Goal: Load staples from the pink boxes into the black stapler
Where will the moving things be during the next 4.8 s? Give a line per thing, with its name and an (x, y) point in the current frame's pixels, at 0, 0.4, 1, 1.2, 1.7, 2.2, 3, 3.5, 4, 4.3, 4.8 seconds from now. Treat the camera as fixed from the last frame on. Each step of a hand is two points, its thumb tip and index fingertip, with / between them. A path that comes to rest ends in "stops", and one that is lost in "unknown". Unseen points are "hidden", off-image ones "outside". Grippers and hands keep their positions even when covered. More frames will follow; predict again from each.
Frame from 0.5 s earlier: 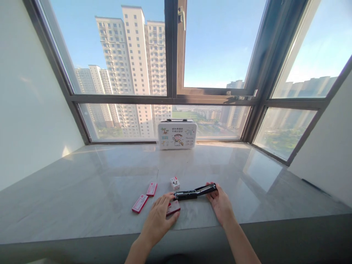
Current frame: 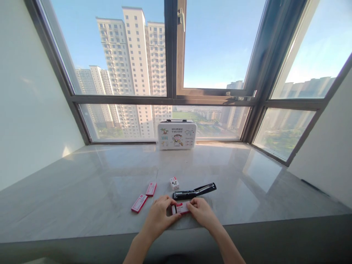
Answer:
black stapler: (191, 194) (191, 194) (195, 191) (196, 191) (192, 193) (192, 193) (192, 193) (187, 191) (183, 193) (183, 193) (190, 197)
pink staple box: (181, 208) (182, 208) (179, 208) (178, 208) (178, 207) (180, 208) (181, 209) (182, 209) (167, 211) (146, 204) hidden
left hand: (181, 215)/(178, 207) (179, 214)/(176, 206) (180, 214)/(178, 198) (178, 214)/(174, 197) (172, 208)/(166, 206) (172, 198)/(170, 210) (178, 203)/(179, 199) (179, 201)/(180, 197) (170, 212)/(168, 210) (149, 204)/(147, 201) (163, 199)/(160, 183)
right hand: (187, 203)/(189, 210) (190, 202)/(191, 210) (180, 193)/(180, 193) (178, 191)/(177, 192) (187, 200)/(187, 205) (198, 198)/(206, 212) (205, 201)/(210, 204) (186, 187)/(189, 185) (180, 195)/(185, 190) (180, 195)/(185, 190) (185, 191)/(187, 192)

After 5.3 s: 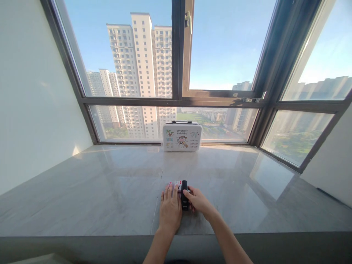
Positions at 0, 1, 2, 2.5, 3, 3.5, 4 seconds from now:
black stapler: (185, 195) (152, 198) stops
pink staple box: (170, 186) (142, 188) stops
small white box: (178, 184) (147, 187) stops
left hand: (179, 197)/(179, 186) (146, 198)/(148, 189) (137, 197)/(139, 190) (139, 197)/(140, 192) (139, 197)/(140, 193) (143, 201)/(146, 197) (230, 249)/(233, 247)
right hand: (183, 190)/(182, 192) (151, 195)/(149, 199) unknown

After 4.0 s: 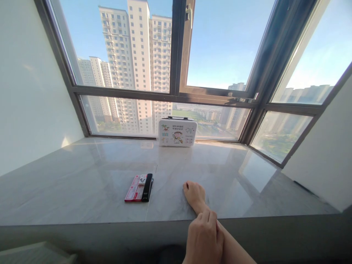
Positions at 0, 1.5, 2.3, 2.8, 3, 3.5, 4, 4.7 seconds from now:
black stapler: (147, 187) (161, 189) (189, 184) stops
pink staple box: (139, 194) (139, 194) (139, 194) (172, 203) (183, 198) (182, 198) (191, 197) (185, 197)
left hand: (217, 228)/(220, 226) (173, 214)/(178, 213) (172, 197)/(172, 186) (168, 208)/(173, 197) (180, 203)/(182, 193) (178, 202)/(179, 188) (178, 199)/(178, 188) (175, 190)/(172, 184)
right hand: (187, 183)/(187, 189) (156, 185)/(158, 181) (215, 180)/(207, 179) (184, 193)/(184, 201) (189, 192)/(190, 198) (188, 195)/(186, 195) (199, 193)/(196, 190) (185, 192)/(184, 191)

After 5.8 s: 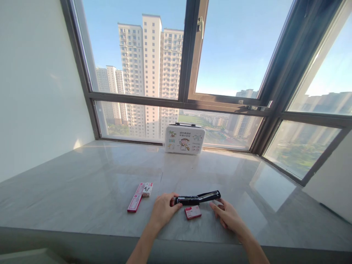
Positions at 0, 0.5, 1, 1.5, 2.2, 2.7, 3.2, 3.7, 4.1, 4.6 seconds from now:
black stapler: (196, 199) (184, 198) (209, 204) (192, 207) stops
pink staple box: (193, 213) (193, 213) (193, 213) (185, 215) (186, 221) (186, 221) (186, 221) hidden hidden hidden
pink staple box: (134, 204) (134, 204) (134, 204) (134, 204) (161, 216) (185, 212) (185, 212) (185, 217) stops
pink staple box: (140, 189) (140, 189) (140, 189) (140, 189) (140, 189) (144, 190) (149, 217) (186, 209) stops
small white box: (147, 189) (147, 189) (147, 189) (147, 189) (147, 189) (147, 189) (147, 189) (147, 189) (154, 188) (184, 195)
left hand: (181, 205)/(179, 200) (180, 206)/(178, 202) (192, 222)/(202, 207) (186, 224)/(186, 204) (161, 224)/(162, 210) (153, 189)/(156, 185) (150, 228)/(149, 218) (193, 224)/(188, 195) (158, 185)/(152, 192) (189, 196)/(183, 206)
right hand: (211, 201)/(209, 202) (186, 203)/(188, 198) (209, 201)/(206, 205) (196, 205)/(191, 203) (193, 211)/(192, 206) (193, 211)/(193, 206) (193, 211)/(193, 206) (196, 210)/(195, 204) (189, 228)/(193, 209) (189, 225)/(190, 212)

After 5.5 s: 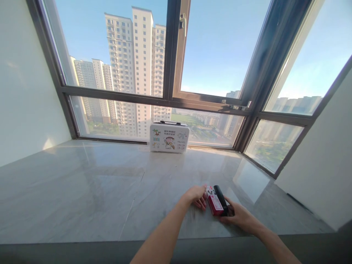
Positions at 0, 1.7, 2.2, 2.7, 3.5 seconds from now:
small white box: (210, 191) (204, 195) stops

